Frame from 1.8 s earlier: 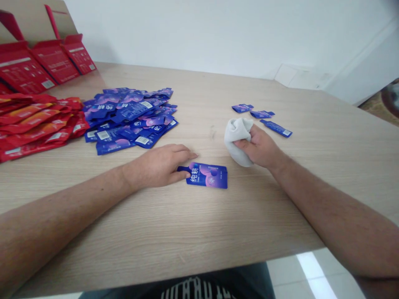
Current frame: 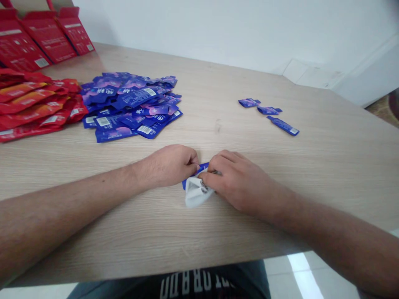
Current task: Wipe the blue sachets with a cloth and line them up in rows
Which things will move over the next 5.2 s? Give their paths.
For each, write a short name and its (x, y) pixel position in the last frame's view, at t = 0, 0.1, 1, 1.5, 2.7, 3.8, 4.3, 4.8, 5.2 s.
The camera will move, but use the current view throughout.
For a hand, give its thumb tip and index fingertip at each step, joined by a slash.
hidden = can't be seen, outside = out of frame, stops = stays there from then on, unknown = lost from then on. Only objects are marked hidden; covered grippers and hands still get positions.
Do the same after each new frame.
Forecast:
white cloth: (198, 191) (210, 175) (206, 186) (210, 177) (205, 187) (214, 165) (207, 182) (215, 162) (211, 175)
left hand: (197, 167)/(195, 172) (196, 167)/(195, 172) (195, 166)/(196, 171) (196, 167)/(195, 171) (198, 165)/(200, 163) stops
right hand: (216, 178)/(211, 177) (219, 175)/(213, 174) (215, 173)/(208, 173) (219, 166)/(209, 168) (216, 171)/(208, 172) (223, 162)/(214, 163) (220, 167)/(210, 168) (224, 161)/(216, 161) (224, 163)/(213, 164)

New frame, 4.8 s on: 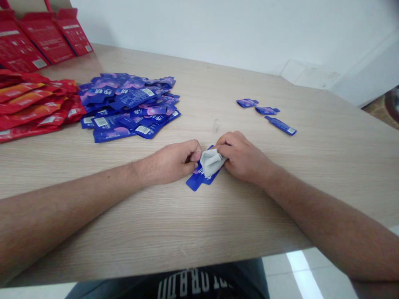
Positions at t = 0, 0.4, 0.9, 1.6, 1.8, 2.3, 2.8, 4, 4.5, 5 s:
white cloth: (212, 162) (208, 175) (213, 159) (209, 172) (213, 160) (207, 171) (211, 169) (211, 165) (210, 164) (207, 172)

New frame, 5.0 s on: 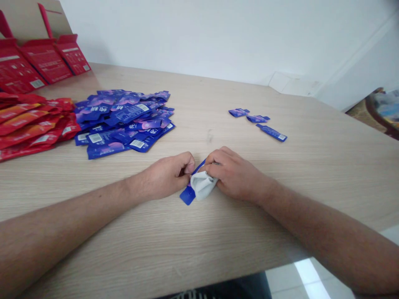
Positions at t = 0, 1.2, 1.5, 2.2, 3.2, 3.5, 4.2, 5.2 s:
white cloth: (203, 184) (202, 183) (202, 181) (207, 171) (205, 180) (206, 177) (201, 191) (202, 186)

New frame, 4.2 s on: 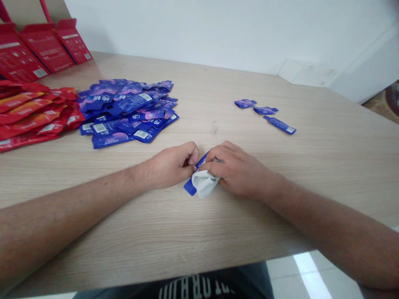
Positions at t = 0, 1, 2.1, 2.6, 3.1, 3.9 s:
white cloth: (204, 182) (205, 177) (222, 152) (221, 154) (222, 156) (224, 159)
blue sachet: (199, 173) (200, 171) (139, 75) (114, 93) (110, 96) (110, 96)
blue sachet: (281, 125) (281, 125) (281, 125) (281, 125) (253, 137) (208, 157)
left hand: (193, 168)/(194, 164) (192, 168)/(194, 164) (121, 90)/(125, 87) (113, 100)/(115, 97) (181, 158)/(183, 161) (188, 157)/(188, 153)
right hand: (216, 169)/(207, 168) (217, 168)/(208, 167) (234, 154)/(225, 151) (235, 156)/(225, 153) unknown

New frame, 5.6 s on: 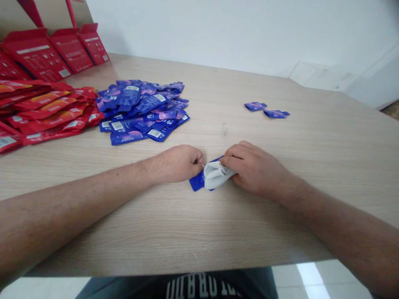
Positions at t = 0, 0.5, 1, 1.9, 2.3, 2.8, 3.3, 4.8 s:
white cloth: (216, 174) (219, 171) (221, 165) (214, 174) (212, 177) (219, 169) (218, 164) (221, 164)
right hand: (233, 171)/(222, 168) (233, 170)/(224, 166) (235, 166)/(231, 164) (229, 170)/(220, 168) (228, 167)/(220, 166) (231, 167)/(223, 165) (231, 165)/(224, 163) (235, 163)/(229, 161)

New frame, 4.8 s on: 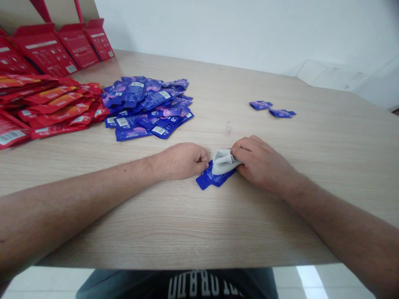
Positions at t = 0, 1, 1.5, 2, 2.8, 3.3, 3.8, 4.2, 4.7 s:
white cloth: (224, 162) (213, 181) (218, 175) (216, 178) (206, 196) (215, 181) (205, 197) (207, 195) (209, 187)
right hand: (239, 162)/(232, 160) (229, 171)/(219, 168) (224, 173)/(217, 169) (224, 174)/(212, 170) (218, 182)/(209, 180) (220, 178)/(211, 176) (216, 183)/(208, 182) (216, 184)/(207, 183) (219, 179)/(209, 180)

